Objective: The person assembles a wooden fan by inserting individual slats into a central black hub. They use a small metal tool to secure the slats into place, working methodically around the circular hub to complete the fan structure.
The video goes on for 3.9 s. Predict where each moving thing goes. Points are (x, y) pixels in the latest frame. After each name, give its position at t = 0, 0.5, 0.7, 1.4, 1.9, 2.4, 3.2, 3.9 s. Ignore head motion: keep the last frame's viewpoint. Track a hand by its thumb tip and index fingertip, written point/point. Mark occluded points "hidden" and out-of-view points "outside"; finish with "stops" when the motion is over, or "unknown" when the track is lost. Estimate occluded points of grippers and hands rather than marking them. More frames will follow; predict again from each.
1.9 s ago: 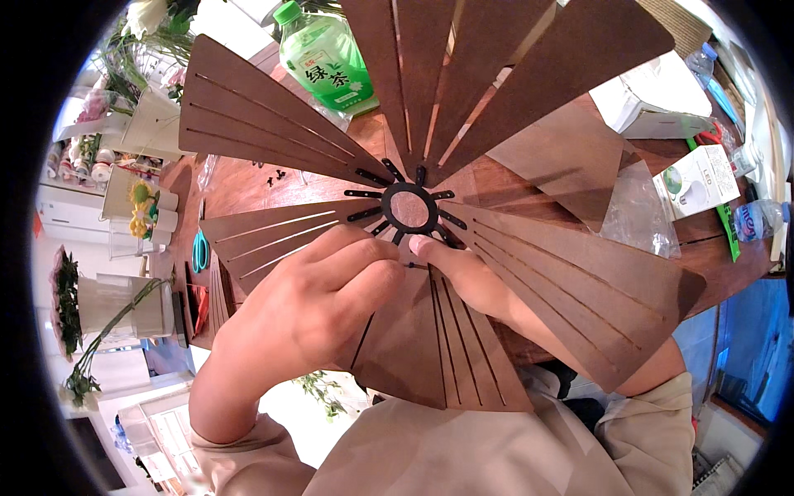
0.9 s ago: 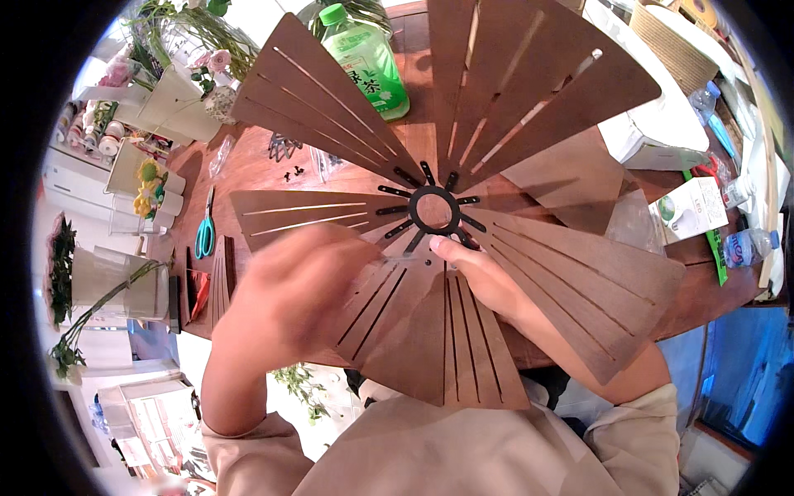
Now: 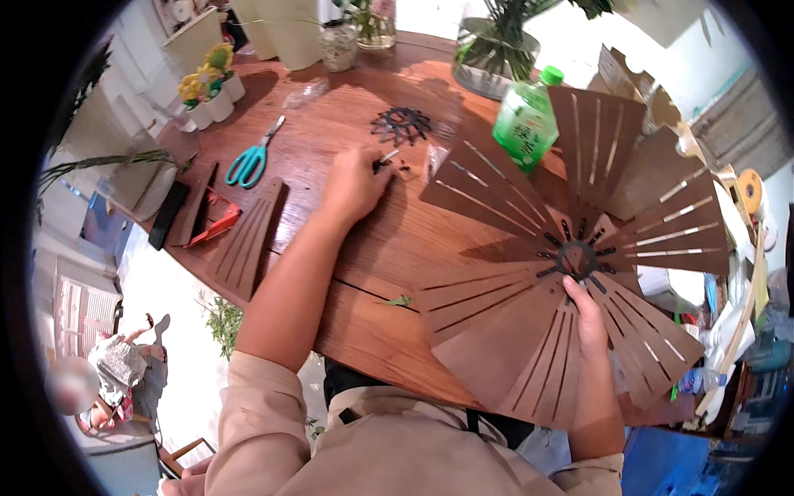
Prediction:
wooden fan assembly with black hub: (574, 259) (551, 261) (546, 265) (540, 263) (545, 263) (536, 260) stops
small black-handled screwdriver: (385, 159) (303, 144) (515, 265) (516, 271) (518, 255) (516, 282) (521, 280) (550, 255)
left hand: (387, 167)/(379, 159) (373, 160)/(374, 147) (524, 277)/(524, 274) (521, 290)/(519, 284) (513, 270)/(522, 249) (522, 283)/(515, 279) (533, 276)/(522, 271) (534, 265)/(548, 256)
right hand: (568, 278)/(558, 264) (549, 288)/(535, 273) (544, 291)/(533, 276) (538, 289)/(524, 285) (545, 286)/(531, 283) (532, 283)/(519, 284) (527, 284)/(521, 272) (523, 292)/(529, 279)

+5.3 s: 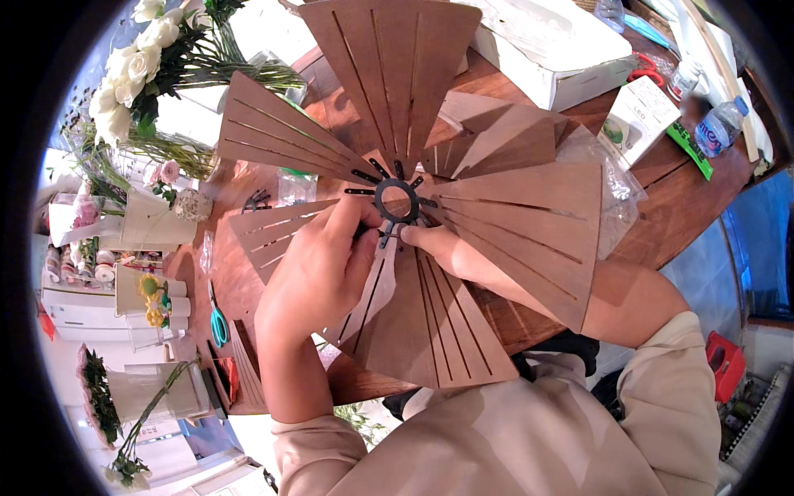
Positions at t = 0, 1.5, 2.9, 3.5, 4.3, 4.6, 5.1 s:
wooden fan assembly with black hub: (396, 201) (381, 220) (383, 215) (378, 223) (385, 213) stops
small black-handled screwdriver: (370, 231) (381, 252) hidden hidden hidden hidden hidden
left hand: (371, 230)/(367, 213) (369, 259)/(352, 263) (378, 256)/(367, 268) (358, 273)/(352, 267) (369, 274)/(349, 280) (373, 275)/(351, 282) (375, 268)/(358, 277)
right hand: (403, 227)/(400, 206) (403, 243)/(405, 252) (404, 241)/(398, 244) (396, 248)/(394, 237) (399, 237)/(396, 228) (398, 237)/(398, 229) (395, 245)/(392, 228)

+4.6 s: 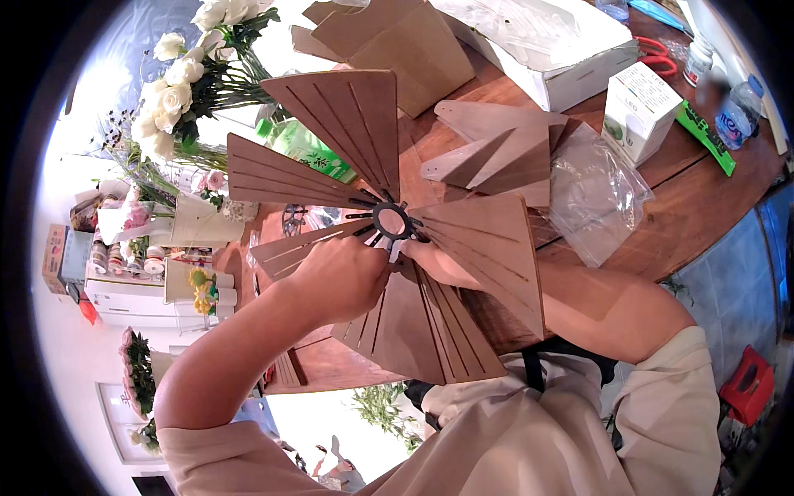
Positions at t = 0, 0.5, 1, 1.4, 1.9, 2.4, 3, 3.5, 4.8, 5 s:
left hand: (384, 273)/(366, 278) (385, 267)/(373, 274) (386, 266)/(371, 274) (379, 271)/(371, 267) (376, 261)/(382, 260) (378, 275)/(380, 268) (364, 277)/(356, 274) (369, 282)/(366, 282) (371, 287)/(368, 282) (370, 290)/(367, 283)
right hand: (405, 239)/(407, 232) (403, 247)/(401, 232) (403, 252)/(406, 234) (399, 254)/(394, 242) (402, 250)/(397, 235) (402, 254)/(393, 235) (410, 250)/(406, 236) (411, 254)/(404, 241) (405, 245)/(404, 232) (403, 248)/(406, 242)

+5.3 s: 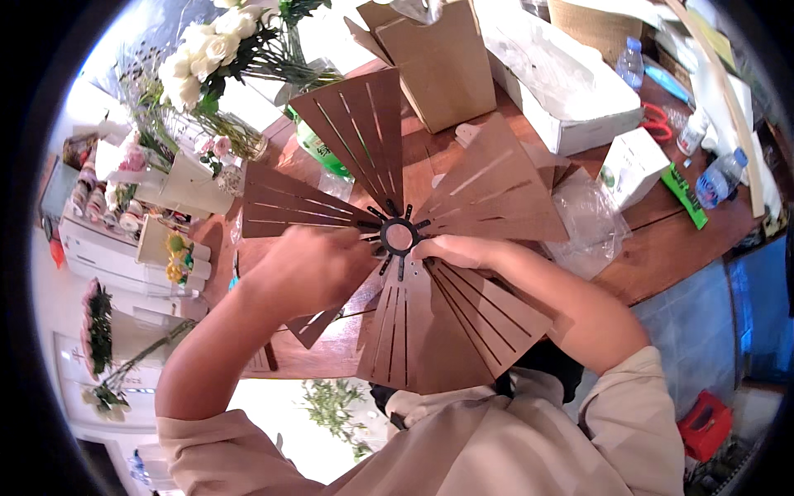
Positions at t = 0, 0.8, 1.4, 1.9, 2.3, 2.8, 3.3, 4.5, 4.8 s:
wooden fan assembly with black hub: (398, 236) (406, 250) (398, 252) (396, 241) (396, 243) (395, 244) (393, 244) (395, 256) (398, 257)
small black-handled screwdriver: hidden (340, 317) (358, 306) (376, 262) (387, 267) (388, 266) (383, 264) (405, 274) (406, 273)
left hand: (357, 266)/(344, 266) (368, 332)/(342, 335) (357, 326)/(358, 320) (376, 267)/(386, 256) (385, 268)/(391, 263) (385, 263)/(393, 266) (382, 257)/(389, 262) (386, 280)/(374, 270) (397, 277)/(395, 283)
right hand: (411, 258)/(406, 262) (426, 202)/(414, 225) (490, 169)/(441, 208) (448, 170)/(382, 203) (436, 179)/(393, 201) (439, 177)/(385, 204) (448, 177)/(383, 200) (431, 187)/(383, 213) (439, 186)/(376, 214)

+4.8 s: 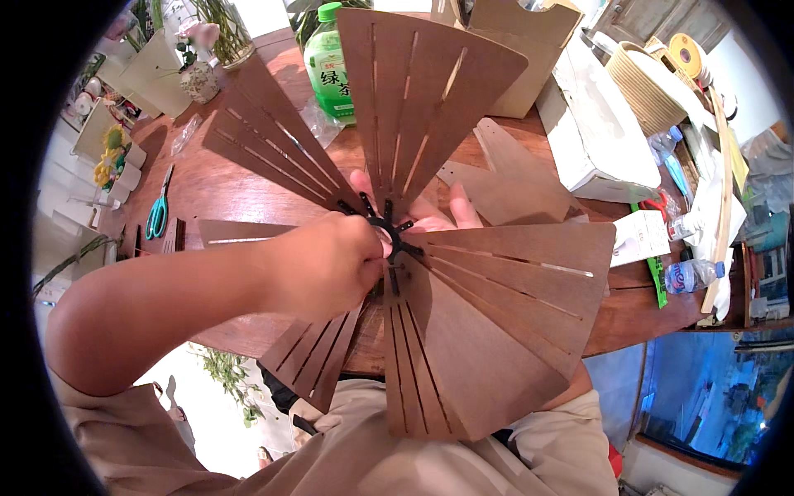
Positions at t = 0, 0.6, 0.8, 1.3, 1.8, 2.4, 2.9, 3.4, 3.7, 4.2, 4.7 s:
wooden fan assembly with black hub: (378, 239) (379, 236) (387, 237) (377, 239) (376, 243) (391, 230) (386, 230) (382, 227) (370, 227) (391, 224) (376, 195)
small black-handled screwdriver: (386, 264) (392, 265) hidden hidden hidden hidden (257, 206) (279, 225) (280, 235) (303, 183) (313, 211)
solid wooden slat: hidden hidden hidden hidden hidden hidden hidden hidden (609, 252) (411, 328) (364, 299)
left hand: (372, 264)/(364, 269) (379, 271)/(375, 267) (375, 279)/(365, 265) (388, 279)/(366, 278) (362, 280)/(364, 256) (377, 264)/(374, 247) (273, 218)/(250, 218) (291, 254)/(267, 240) (289, 262)/(264, 249) (297, 222)/(276, 196) (282, 181)/(262, 164)
right hand: (458, 177)/(368, 178) (462, 172)/(370, 175) (456, 168)/(366, 166) (463, 166)/(367, 187) (430, 193)/(375, 190) (459, 170)/(392, 164) (518, 131)/(467, 130) (533, 172)/(545, 159) (588, 259)/(617, 225) (388, 340)/(441, 272) (362, 370)/(354, 300)

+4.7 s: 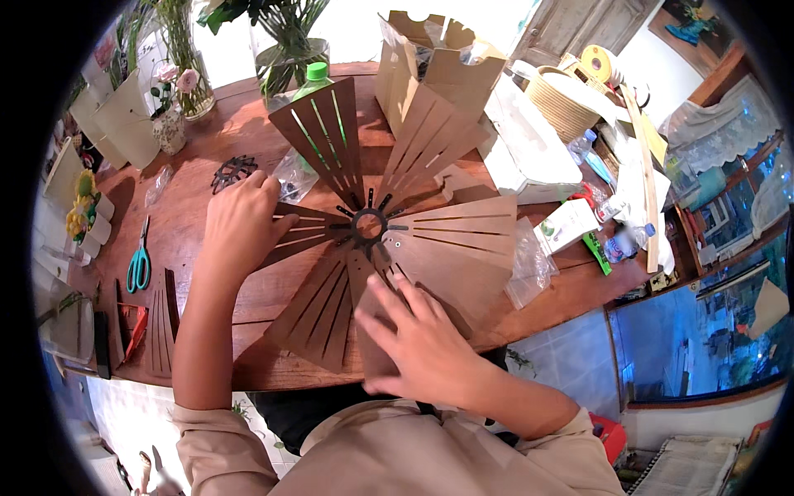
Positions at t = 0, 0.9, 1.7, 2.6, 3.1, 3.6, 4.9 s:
wooden fan assembly with black hub: (368, 224) (370, 223) (379, 233) (382, 236) (384, 226) (384, 226) (391, 223)
small black-handled screwdriver: (319, 242) (332, 280) (372, 359) (363, 372) (355, 362) (351, 357) (159, 221)
solid wooden slat: (372, 310) (377, 315) (373, 314) (377, 319) (374, 312) (369, 308) (358, 302)
left hand: (285, 218)/(268, 203) (343, 307)/(336, 277) (369, 385)/(350, 348) (346, 366)/(338, 358) (344, 379)/(331, 356) (342, 375)/(332, 349) (207, 196)/(204, 200)
right hand: (379, 374)/(365, 311) (529, 164)/(473, 170) (412, 210)/(385, 199) (398, 236)/(373, 229) (398, 216)/(379, 219) (403, 222)/(379, 232) (407, 217)/(387, 220)

